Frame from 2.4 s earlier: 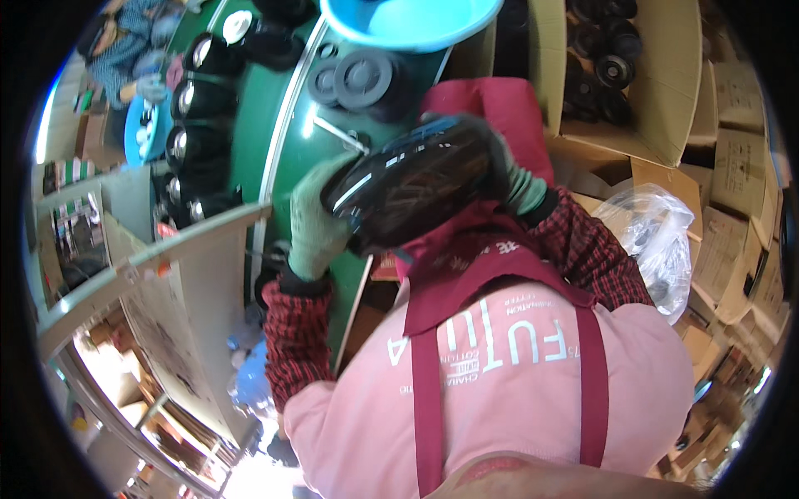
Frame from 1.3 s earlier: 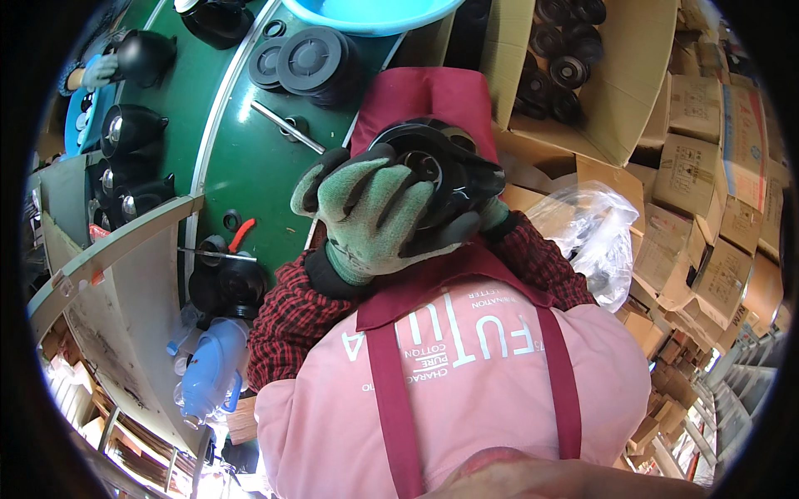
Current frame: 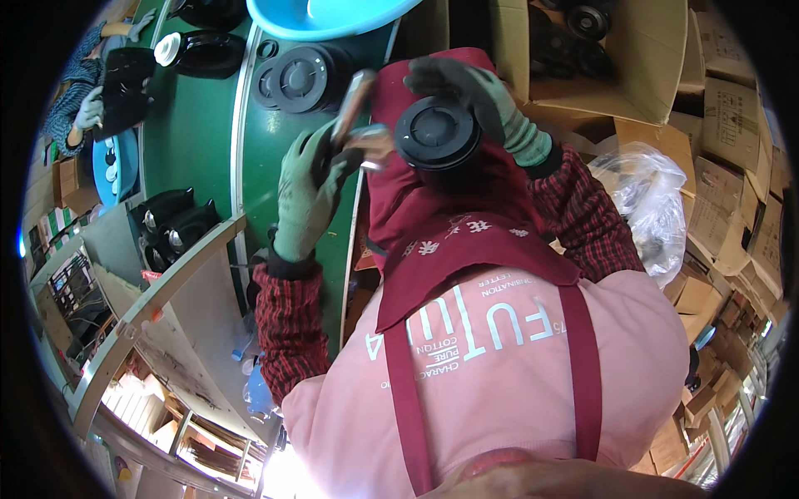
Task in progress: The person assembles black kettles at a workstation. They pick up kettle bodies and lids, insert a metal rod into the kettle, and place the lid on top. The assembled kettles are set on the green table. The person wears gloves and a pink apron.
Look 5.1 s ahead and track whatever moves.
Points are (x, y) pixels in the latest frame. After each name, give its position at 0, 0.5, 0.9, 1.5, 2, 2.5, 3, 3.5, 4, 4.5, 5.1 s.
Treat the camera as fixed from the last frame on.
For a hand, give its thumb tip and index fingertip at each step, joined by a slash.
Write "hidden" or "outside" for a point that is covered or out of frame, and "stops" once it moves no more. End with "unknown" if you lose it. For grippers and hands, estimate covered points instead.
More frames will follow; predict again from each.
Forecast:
glossy black kettle: (439, 143) (449, 155) (449, 155) (449, 155) (449, 155) (449, 155) (449, 155) (449, 155) (449, 155) (447, 165) (448, 151)
metal T-handle socket wrench: (355, 125) (438, 114) (432, 126) (412, 136) (365, 150) (393, 152) (425, 143) (435, 165) (427, 118) (275, 58) (239, 50)
left hand: (355, 154)/(344, 126) (428, 126)/(425, 90) (419, 112)/(427, 100) (419, 75)/(404, 55) (410, 163)/(402, 146) (401, 154)/(405, 128) (410, 152)/(423, 124) (406, 164)/(432, 136) (403, 120)/(422, 80) (470, 183)/(440, 139) (458, 165)/(440, 138)
right hand: (451, 64)/(419, 64) (492, 87)/(451, 102) (444, 144)/(437, 169) (397, 82)/(387, 53) (347, 115)/(347, 104) (398, 143)/(417, 120) (462, 148)/(471, 135) (455, 181)/(432, 168) (455, 127)/(443, 116) (274, 75)/(280, 42) (460, 120)/(459, 107)

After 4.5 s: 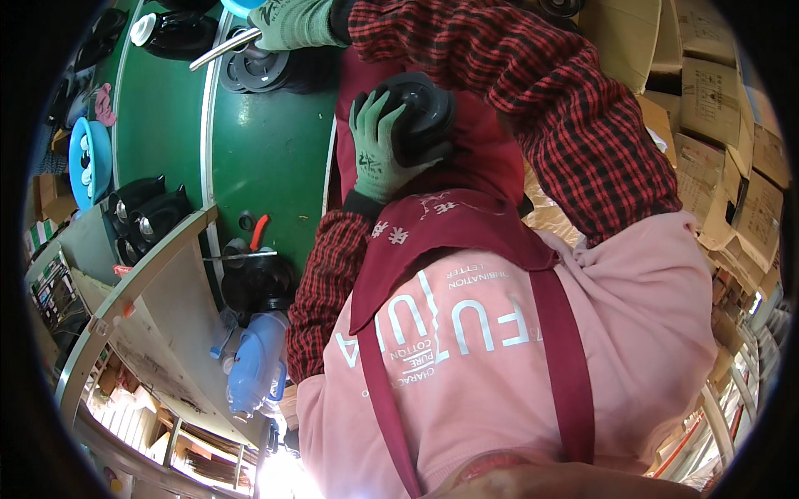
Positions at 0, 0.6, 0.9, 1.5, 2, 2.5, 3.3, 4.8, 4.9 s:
glossy black kettle: (415, 122) (415, 112) (417, 110) (408, 106) (406, 96) (411, 105) (419, 108) (277, 173) (278, 171)
metal T-handle socket wrench: (245, 44) (210, 38) (210, 38) (210, 38) (213, 31) (193, 105) (246, 134) stops
left hand: (442, 150)/(408, 102) (428, 134)/(409, 105) (428, 131)/(413, 102) (200, 51)/(202, 56) (227, 42)/(213, 43) (204, 114)/(190, 112) (430, 143)/(393, 88) (321, 179)/(292, 166) (321, 178)/(294, 165)
right hand: (240, 48)/(247, 17) (429, 85)/(427, 73) (437, 90)/(436, 73) (439, 93)/(435, 79) (437, 89)/(434, 80) (444, 91)/(441, 77) (434, 74)/(420, 62) (320, 156)/(318, 150) (320, 158)/(318, 151)

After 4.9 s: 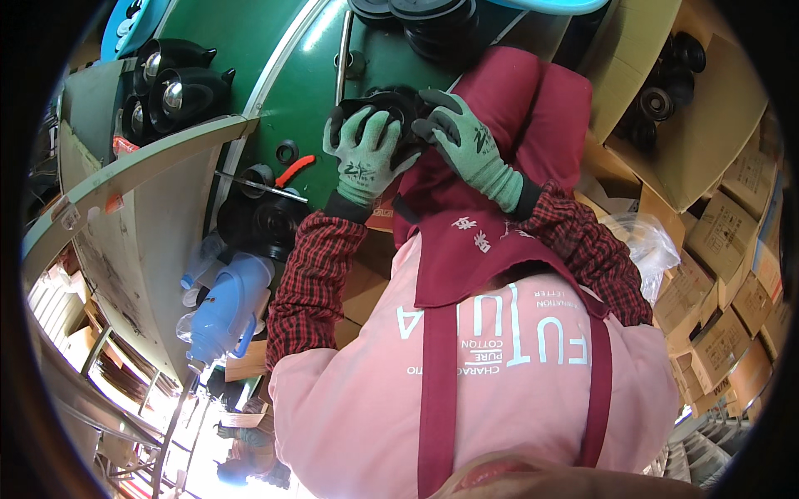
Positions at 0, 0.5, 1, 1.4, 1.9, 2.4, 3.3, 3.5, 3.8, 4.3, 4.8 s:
glossy black kettle: (391, 122) (395, 138) (581, 162) (543, 153) (563, 149) stops
metal T-handle socket wrench: (346, 60) (346, 60) (346, 60) (350, 55) (335, 66) (575, 116) (572, 130) (574, 122) (573, 127) (558, 143) (553, 149)
left hand: (415, 151)/(399, 124) (326, 147)/(358, 136) (535, 193)/(542, 119) (390, 78)/(346, 50) (352, 86)/(339, 68) (545, 123)/(568, 87) (557, 127)/(563, 102) (544, 143)/(563, 107) (528, 125)/(569, 112) (523, 142)/(559, 144) (534, 142)/(556, 157)
right hand: (432, 133)/(431, 125) (451, 150)/(444, 142) (591, 150)/(596, 114) (559, 130)/(554, 111) (590, 129)/(582, 109) (637, 95)/(605, 75) (568, 119)/(570, 97) (574, 153)/(576, 150) (573, 153)/(575, 151) (554, 198)/(529, 160) (518, 173)/(518, 192)

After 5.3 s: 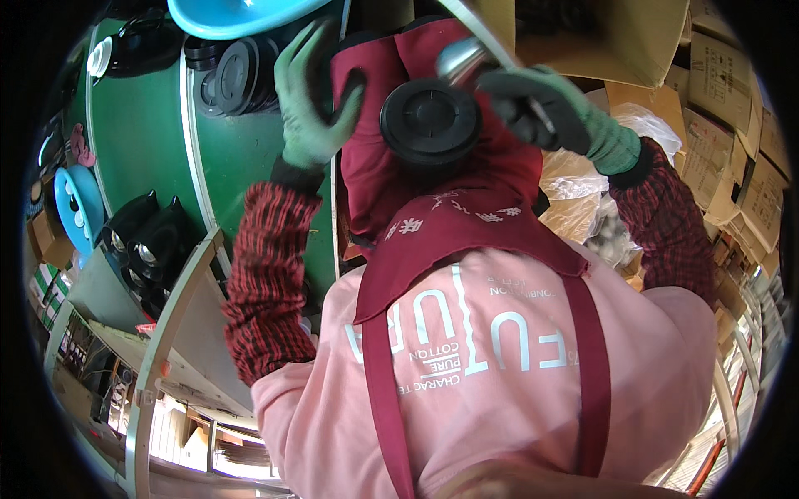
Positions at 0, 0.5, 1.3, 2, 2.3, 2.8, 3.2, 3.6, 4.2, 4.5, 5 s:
glossy black kettle: (429, 132) (470, 144) (351, 230) (298, 275) (340, 236) (291, 214) (270, 220) (267, 226) (256, 188) (255, 189) (224, 222)
metal T-handle socket wrench: (487, 52) (551, 96) (475, 25) (270, 143) (260, 134) stops
small round black kettle lid: hidden hidden hidden hidden hidden hidden hidden outside outside outside (237, 214)
left hand: (377, 85)/(354, 30) (477, 155)/(461, 111) (390, 241)/(316, 220) (322, 283)/(265, 256) (356, 228)/(297, 203) (256, 225)/(258, 197) (258, 226)/(272, 189) (263, 237)/(260, 219) (241, 204)/(236, 195) (242, 202)/(234, 194) (297, 233)/(212, 224)
right hand: (484, 81)/(503, 113) (539, 107)/(530, 126) (449, 90)/(452, 92) (283, 157)/(277, 134) (322, 181)/(310, 175) (304, 167)/(276, 145) (296, 217)/(289, 196) (305, 214)/(296, 198) outside outside (258, 211)/(240, 176)

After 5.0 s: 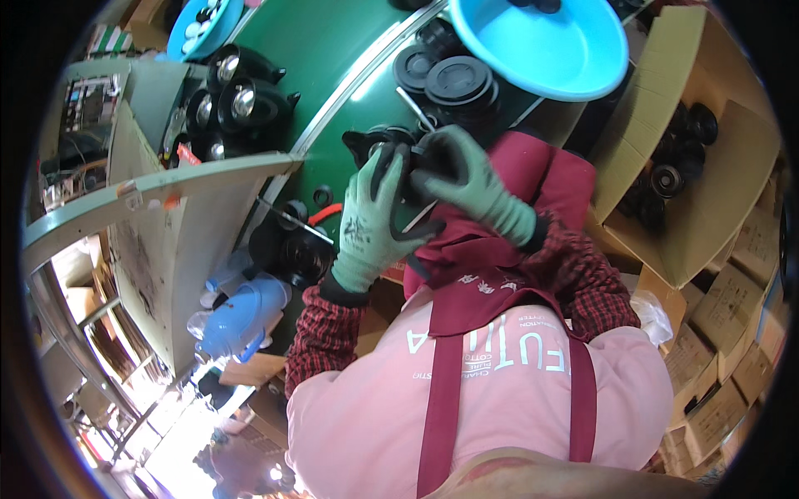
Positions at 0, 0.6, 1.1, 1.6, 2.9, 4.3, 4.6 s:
glossy black kettle: (387, 152) (402, 156) (386, 153) (392, 149) (388, 153) (362, 1) (362, 1)
small round black kettle lid: (432, 158) (386, 150) (375, 147) (389, 147) (386, 149) outside outside
glossy black kettle: (257, 105) (257, 105) (257, 105) (257, 105) (257, 105) (262, 86) (267, 88)
round black kettle base cap: (458, 79) (458, 79) (458, 79) (458, 79) (458, 79) (481, 113) (476, 107)
left hand: (420, 214)/(389, 144) (390, 168)/(367, 111) (399, 159)/(357, 119) (390, 169)/(378, 110) (377, 183)/(370, 123) (312, 87)/(269, 68) (283, 100)/(258, 87)
right hand: (424, 173)/(432, 139) (403, 183)/(423, 148) (401, 184)/(413, 158) (405, 183)/(416, 157) (405, 178)/(412, 155) (467, 150)/(472, 109) (462, 147)/(465, 102)

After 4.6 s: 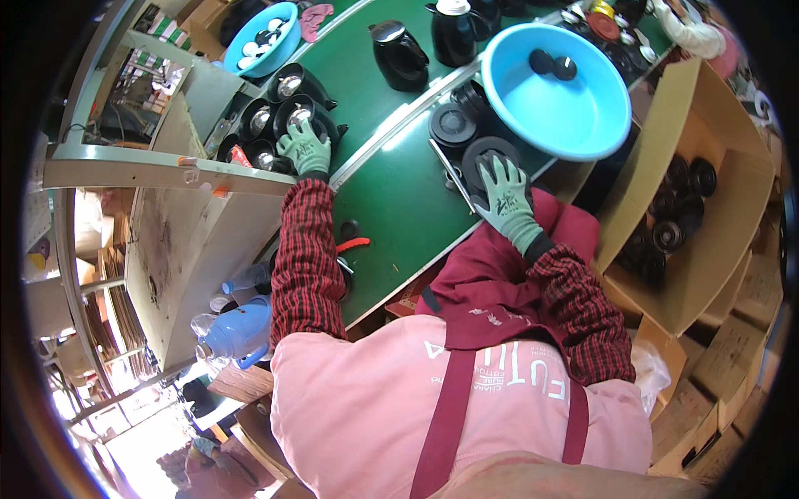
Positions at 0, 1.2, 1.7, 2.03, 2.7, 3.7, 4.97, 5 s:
glossy black kettle: (308, 125) (469, 278) (459, 282) (400, 258) (451, 264) (499, 285) (474, 297) (475, 294)
round black kettle base cap: (491, 165) (488, 170) (488, 170) (484, 166) (500, 242) (553, 278) hidden hidden
left hand: (322, 138)/(301, 121) (415, 284)/(421, 245) (418, 289)/(419, 241) (409, 279)/(403, 242) (439, 275)/(439, 241) (419, 245)/(429, 223) (452, 279)/(458, 242) (447, 274)/(454, 238)
right hand: (477, 200)/(482, 159) (539, 256)/(523, 245) (506, 253)/(500, 238) (461, 194)/(470, 150) (473, 284)/(486, 201) (533, 252)/(531, 200) (499, 311)/(499, 254) (505, 308)/(504, 255)

